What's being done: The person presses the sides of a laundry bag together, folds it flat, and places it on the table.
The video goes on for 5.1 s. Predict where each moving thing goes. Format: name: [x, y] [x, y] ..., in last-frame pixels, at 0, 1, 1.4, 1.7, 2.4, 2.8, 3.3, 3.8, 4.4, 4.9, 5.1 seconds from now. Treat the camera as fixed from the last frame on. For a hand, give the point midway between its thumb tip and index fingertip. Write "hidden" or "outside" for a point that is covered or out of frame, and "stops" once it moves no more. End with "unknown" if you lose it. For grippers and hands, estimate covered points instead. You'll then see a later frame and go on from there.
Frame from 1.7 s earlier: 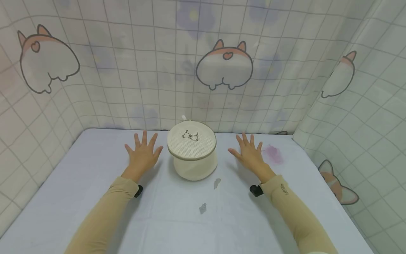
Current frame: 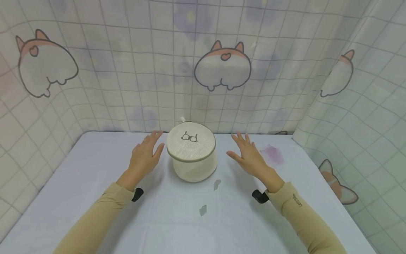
left hand: [164, 137] [164, 132] [162, 130] [163, 131] [164, 134] [167, 136] [169, 137] [172, 137] stops
right hand: [227, 142] [220, 138] [219, 136] [217, 134] [215, 135] [212, 136] [212, 135] [214, 137] stops

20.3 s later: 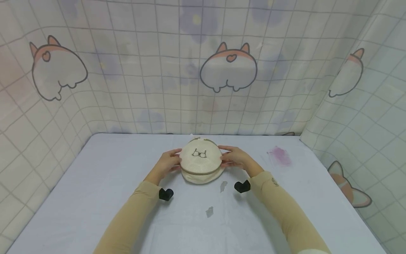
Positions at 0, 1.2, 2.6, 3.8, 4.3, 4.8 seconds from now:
left hand: [181, 154] [183, 155] [183, 155] [187, 150] [191, 149] [194, 152]
right hand: [218, 152] [218, 154] [218, 155] [219, 149] [212, 149] [204, 156]

